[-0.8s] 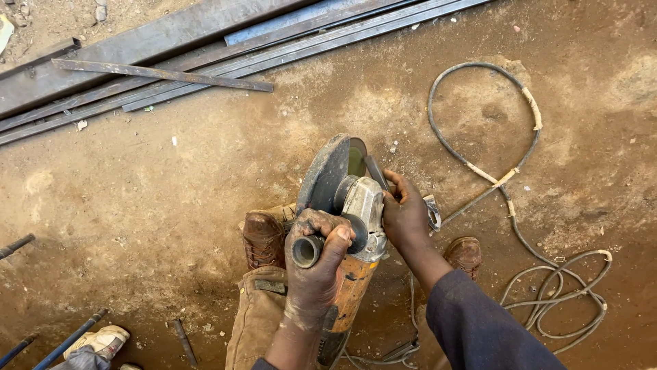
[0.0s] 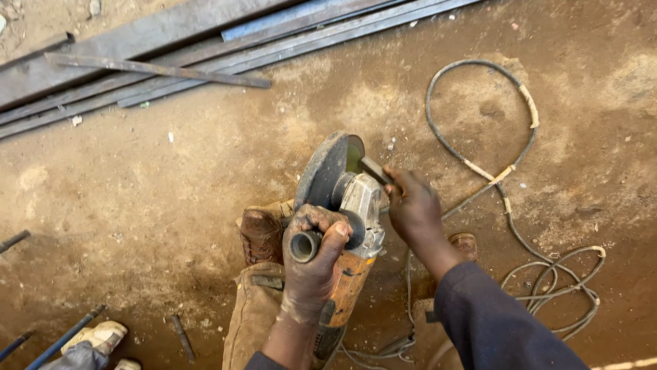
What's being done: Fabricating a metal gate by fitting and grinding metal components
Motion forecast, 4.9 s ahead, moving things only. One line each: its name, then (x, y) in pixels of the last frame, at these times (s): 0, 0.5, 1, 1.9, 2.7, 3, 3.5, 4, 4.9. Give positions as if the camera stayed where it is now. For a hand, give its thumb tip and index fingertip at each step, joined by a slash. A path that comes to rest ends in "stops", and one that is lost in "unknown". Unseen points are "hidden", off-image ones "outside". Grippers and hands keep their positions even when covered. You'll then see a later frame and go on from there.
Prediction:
orange angle grinder: (351, 231) (355, 234) (352, 233) (322, 229) (337, 235) (348, 238) (351, 241) (351, 244) (366, 284)
short square metal tube: (378, 173) (377, 170) (384, 175) (399, 198) (369, 189) (373, 181) (372, 177) (379, 181) hidden
left hand: (342, 229)/(328, 234) (350, 231)/(333, 237) (345, 227)/(330, 232) (308, 211)/(298, 225) (335, 227)/(320, 234) (348, 234)/(330, 241) (348, 235)/(332, 242) (343, 233)/(326, 241) (314, 273)/(321, 285)
right hand: (389, 187)/(387, 171) (393, 174)/(384, 165) (399, 170)/(383, 174) (406, 190)/(400, 180) (373, 196)/(374, 198) (374, 196)/(374, 182) (382, 191)/(381, 178) (397, 184)/(387, 181) unknown

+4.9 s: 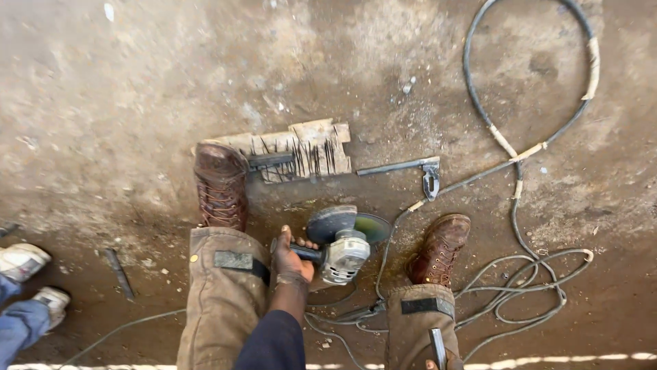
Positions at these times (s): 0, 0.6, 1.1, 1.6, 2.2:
orange angle grinder: (345, 250) (326, 249) stops
short square metal tube: hidden hidden (431, 315) (335, 304) (368, 223)
metal latch bolt with slotted plate: (413, 166) (413, 166) (413, 166) (413, 166) (585, 232)
left hand: (286, 227)/(292, 241) (286, 229)/(273, 245) (434, 310)/(410, 304) (352, 305)/(344, 303) (377, 233)/(365, 214)

